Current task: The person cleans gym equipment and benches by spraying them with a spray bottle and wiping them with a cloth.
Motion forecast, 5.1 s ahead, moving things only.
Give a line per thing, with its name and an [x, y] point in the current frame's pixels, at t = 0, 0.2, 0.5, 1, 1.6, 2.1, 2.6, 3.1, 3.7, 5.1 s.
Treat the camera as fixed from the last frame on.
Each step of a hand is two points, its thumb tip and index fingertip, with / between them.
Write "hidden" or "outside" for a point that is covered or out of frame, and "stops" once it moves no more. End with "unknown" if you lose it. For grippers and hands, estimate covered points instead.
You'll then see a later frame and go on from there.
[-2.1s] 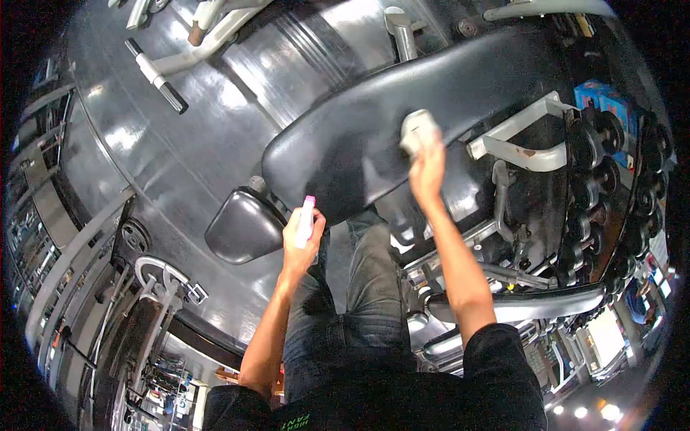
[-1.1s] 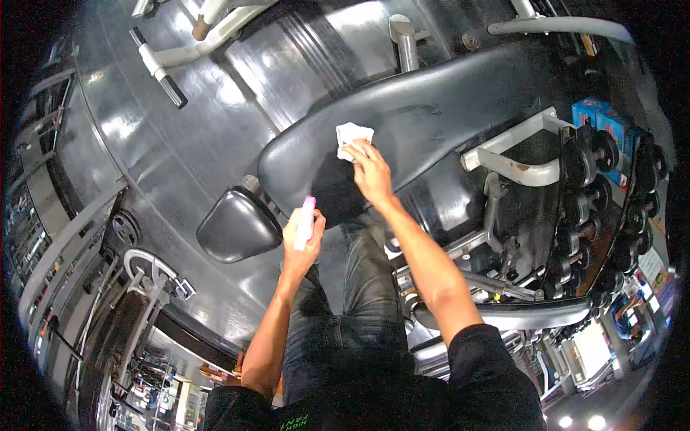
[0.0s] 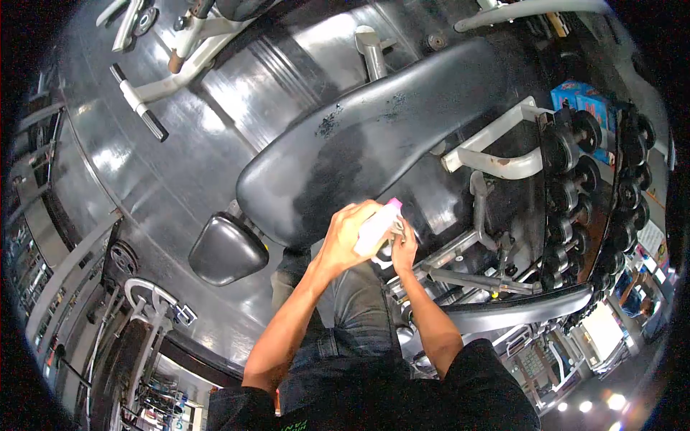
pink and clear spray bottle: [377, 227] [377, 222] [331, 237] [272, 248] [261, 254] [264, 257] [269, 260] [274, 256] [268, 253] [312, 215]
off-white cleaning cloth: [386, 250] [408, 207] [426, 137] [307, 135] [291, 119] [274, 203] [293, 188] [350, 150] [353, 166] [408, 113]
left hand: [391, 226]/[383, 221] [390, 219]/[383, 215] [345, 233]/[340, 230] [285, 242]/[281, 242] [274, 249]/[270, 249] [276, 255]/[270, 240] [282, 256]/[278, 253] [287, 252]/[283, 250] [283, 250]/[279, 249] [328, 210]/[326, 208]
right hand: [400, 235]/[402, 218] [413, 220]/[416, 203] [426, 156]/[430, 137] [325, 144]/[313, 138] [313, 129]/[297, 122] [289, 217]/[283, 213] [306, 206]/[302, 196] [353, 170]/[345, 158] [356, 187]/[346, 171] [409, 130]/[410, 118]

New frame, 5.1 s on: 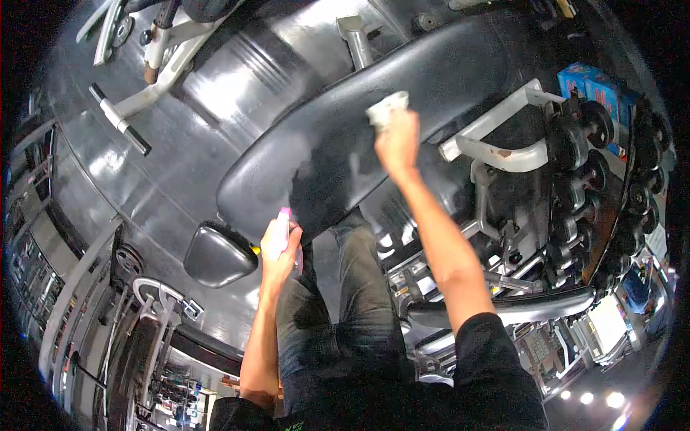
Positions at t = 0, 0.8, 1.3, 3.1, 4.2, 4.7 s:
pink and clear spray bottle: [281, 234] [299, 221] [291, 224] [308, 245] [247, 272] [242, 272]
off-white cleaning cloth: [388, 110] [381, 78] [354, 66] [409, 137] [352, 179] [294, 244]
left hand: [298, 228]/[296, 226] [316, 216]/[312, 214] [307, 217]/[303, 216] [323, 244]/[320, 240] [262, 269]/[258, 257] [257, 270]/[255, 263]
right hand: [389, 129]/[390, 116] [390, 86]/[390, 81] [373, 75]/[361, 67] [407, 152]/[413, 134] [346, 209]/[350, 188] [307, 257]/[308, 245]

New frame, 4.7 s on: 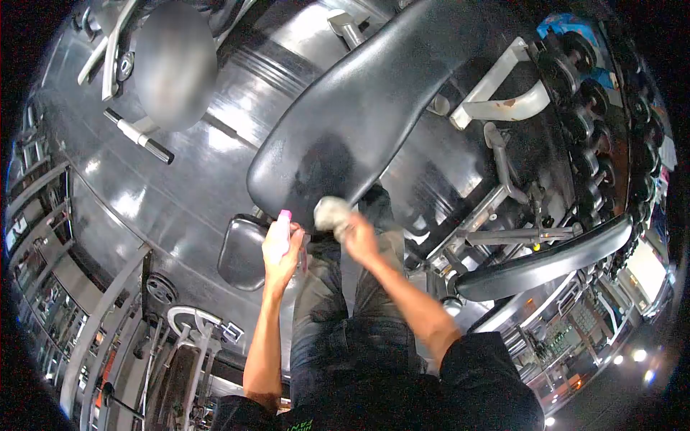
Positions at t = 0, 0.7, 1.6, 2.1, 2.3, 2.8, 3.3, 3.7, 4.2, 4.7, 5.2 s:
pink and clear spray bottle: [282, 236] [286, 238] [261, 234] [289, 189] [322, 146] [399, 83] [390, 74] [393, 76] [397, 77] [393, 97] [385, 108]
off-white cleaning cloth: [332, 214] [348, 218] [369, 144] [347, 188] [413, 135] [471, 23] [470, 25] [462, 23] [445, 51] [445, 82] [489, 59]
left hand: [299, 232]/[295, 225] [303, 237]/[297, 219] [280, 229]/[270, 207] [306, 184]/[303, 181] [343, 142]/[338, 141] [418, 85]/[410, 81] [408, 75]/[401, 74] [410, 78]/[404, 74] [414, 79]/[407, 76] [410, 99]/[403, 96] [403, 107]/[396, 105]
right hand: [348, 226]/[346, 212] [354, 224]/[360, 211] [363, 167]/[359, 150] [357, 190]/[351, 183] [416, 136]/[408, 130] [456, 32]/[461, 25] [469, 39]/[465, 26] [464, 39]/[462, 26] [460, 66]/[452, 54] [445, 102]/[439, 79] [480, 62]/[480, 60]

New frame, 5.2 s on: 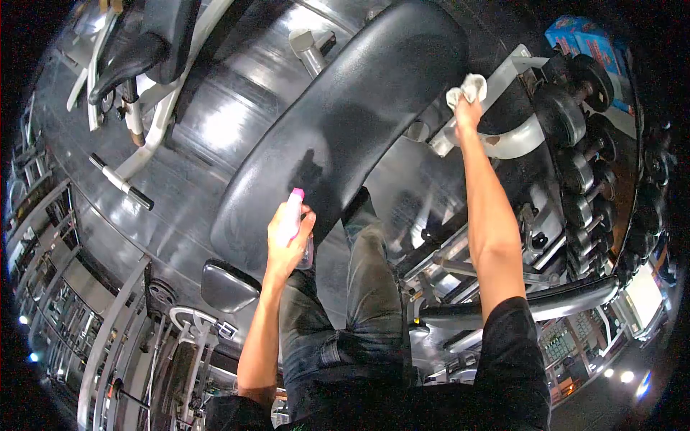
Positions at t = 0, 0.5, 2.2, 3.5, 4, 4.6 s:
pink and clear spray bottle: [292, 218] [308, 217] [319, 183] outside outside [215, 430]
off-white cleaning cloth: [468, 92] [390, 177] [425, 59] [255, 406] [201, 412] [187, 409]
left hand: [313, 213]/[307, 209] [328, 218]/[322, 205] [338, 176]/[333, 174] outside outside/[208, 430] [212, 430]/[208, 428]
right hand: [454, 97]/[457, 92] [392, 183]/[392, 172] [429, 80]/[426, 61] [259, 418]/[249, 398] [199, 419]/[194, 407] [191, 414]/[184, 405]

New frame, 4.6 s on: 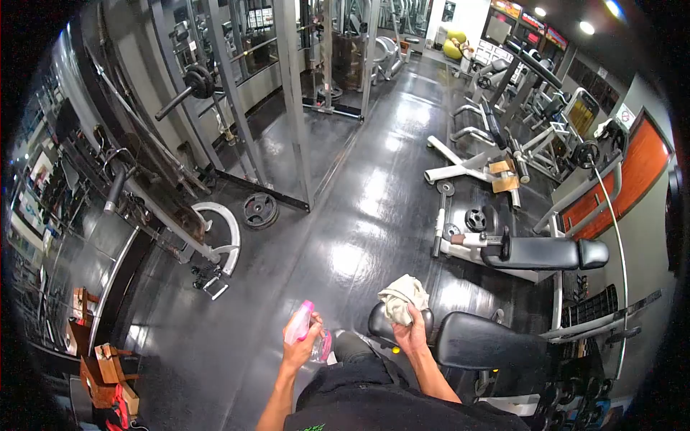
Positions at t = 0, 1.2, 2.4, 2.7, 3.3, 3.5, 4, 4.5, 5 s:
pink and clear spray bottle: [305, 328] [220, 152] [251, 33] [256, 26] [260, 30] [259, 39] [246, 57] [239, 61] [239, 73]
off-white cleaning cloth: [403, 298] [298, 165] [296, 108] [288, 105] [285, 106] [291, 91] [278, 27] [277, 1] [278, 15]
left hand: [319, 324]/[317, 315] [226, 147]/[229, 144] [259, 31]/[260, 31] [262, 22]/[264, 24] [266, 27]/[266, 29] [266, 37]/[266, 39] [254, 55]/[254, 55] [246, 60]/[247, 59] [245, 72]/[247, 71]
right hand: [409, 305]/[405, 295] [296, 167]/[301, 164] [289, 112]/[300, 107] [281, 110]/[289, 105] [277, 109]/[287, 106] [282, 95]/[294, 91] [280, 32]/[273, 25] [283, 6]/outside [282, 22]/[273, 13]

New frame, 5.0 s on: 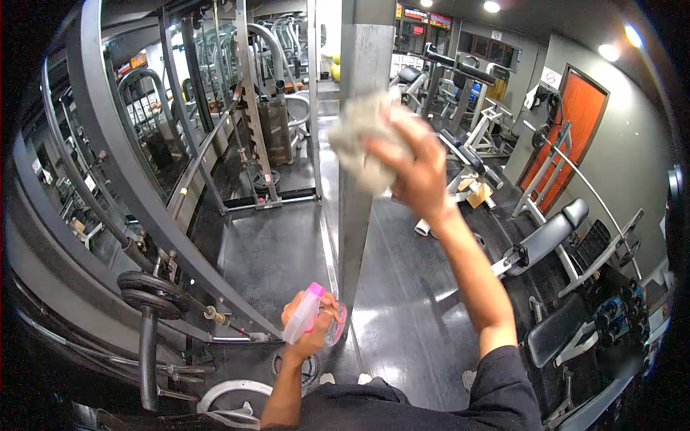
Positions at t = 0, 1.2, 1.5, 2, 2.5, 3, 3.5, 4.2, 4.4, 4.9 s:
pink and clear spray bottle: [309, 316] [306, 300] [296, 299] [305, 299] [313, 302] [312, 309] [289, 296] stops
off-white cleaning cloth: [369, 142] [375, 6] [359, 92] [372, 202] [354, 119] [402, 141] [411, 59] [439, 108] [412, 115] [346, 136]
left hand: [330, 311]/[326, 303] [333, 301]/[322, 280] [321, 301]/[311, 276] [326, 299]/[318, 275] [332, 302]/[322, 275] [331, 306]/[320, 281] [307, 293]/[299, 276] [304, 295]/[295, 273] [306, 290]/[299, 273] [308, 293]/[298, 279]
right hand: [375, 161]/[365, 141] [396, 33]/outside [370, 113]/[355, 81] [384, 213]/[366, 205] [365, 140]/[349, 121] [399, 153]/[416, 129] [396, 74]/[395, 59] [426, 119]/[442, 101] outside [352, 169]/[341, 152]

